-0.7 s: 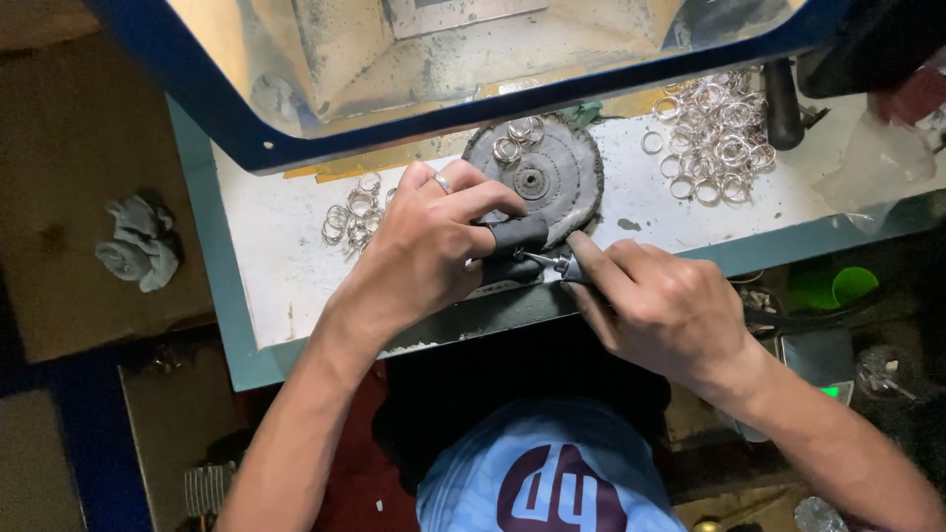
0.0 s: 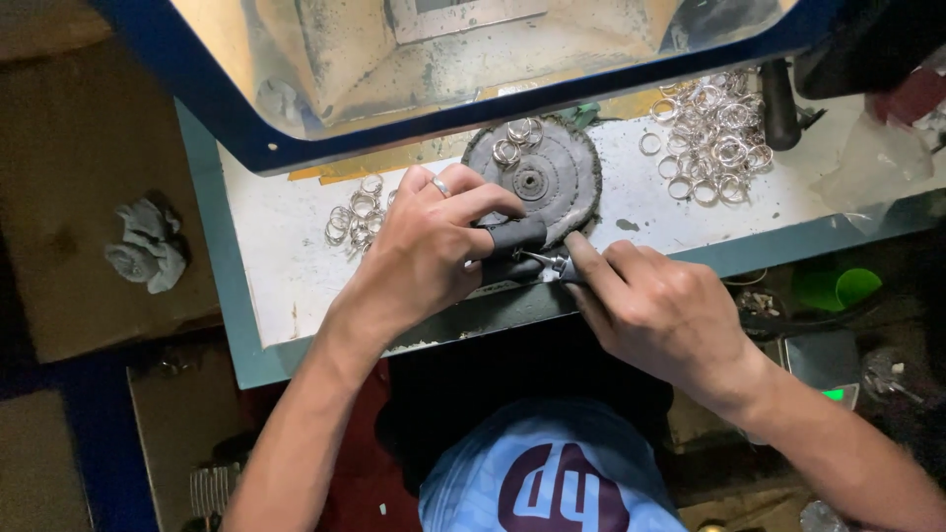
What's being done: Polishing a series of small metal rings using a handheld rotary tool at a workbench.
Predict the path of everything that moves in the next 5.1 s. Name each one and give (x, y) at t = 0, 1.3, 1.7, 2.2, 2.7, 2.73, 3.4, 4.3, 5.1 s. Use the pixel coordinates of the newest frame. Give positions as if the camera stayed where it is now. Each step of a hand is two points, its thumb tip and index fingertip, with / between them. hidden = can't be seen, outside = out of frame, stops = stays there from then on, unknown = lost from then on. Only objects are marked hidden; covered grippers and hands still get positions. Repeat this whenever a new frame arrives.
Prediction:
handheld rotary tool: (572, 269) (631, 237) (540, 170) (523, 172) (547, 231) (548, 231) (625, 155) (625, 253) (584, 267)
small silver ring: hidden hidden hidden hidden (506, 199) (507, 198) (528, 255) stops
left hand: (473, 250)/(483, 262) (421, 265)/(402, 252) (336, 277)/(343, 260) (424, 302)/(375, 271) (500, 271)/(505, 240) (499, 273)/(504, 244) (488, 280)/(496, 275) (484, 261)/(491, 265) (490, 261)/(491, 265)
right hand: (576, 280)/(574, 237) (628, 253)/(628, 197) (533, 190)/(536, 123) (523, 188)/(510, 136) (527, 259)/(526, 158) (526, 258)/(529, 155) (616, 164)/(629, 142) (614, 267)/(613, 222) (581, 278)/(567, 225)

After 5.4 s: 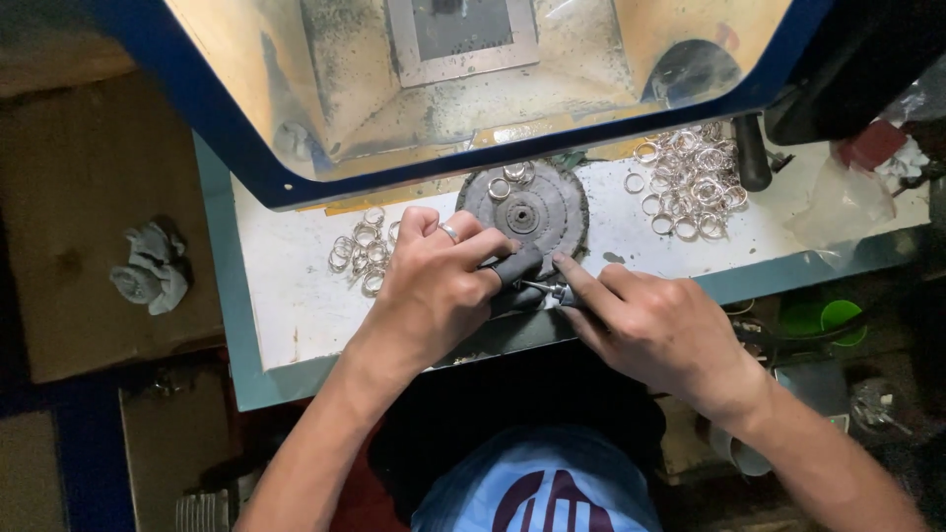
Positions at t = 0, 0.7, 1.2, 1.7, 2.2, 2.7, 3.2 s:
handheld rotary tool: (569, 297) (572, 293) (573, 293) (573, 292) (571, 291) (569, 294) (619, 280)
right hand: (572, 308)/(556, 257) (574, 304)/(556, 256) (576, 307)/(554, 259) (574, 305)/(556, 256) (574, 307)/(555, 257) (573, 307)/(552, 257) (614, 300)/(610, 245)

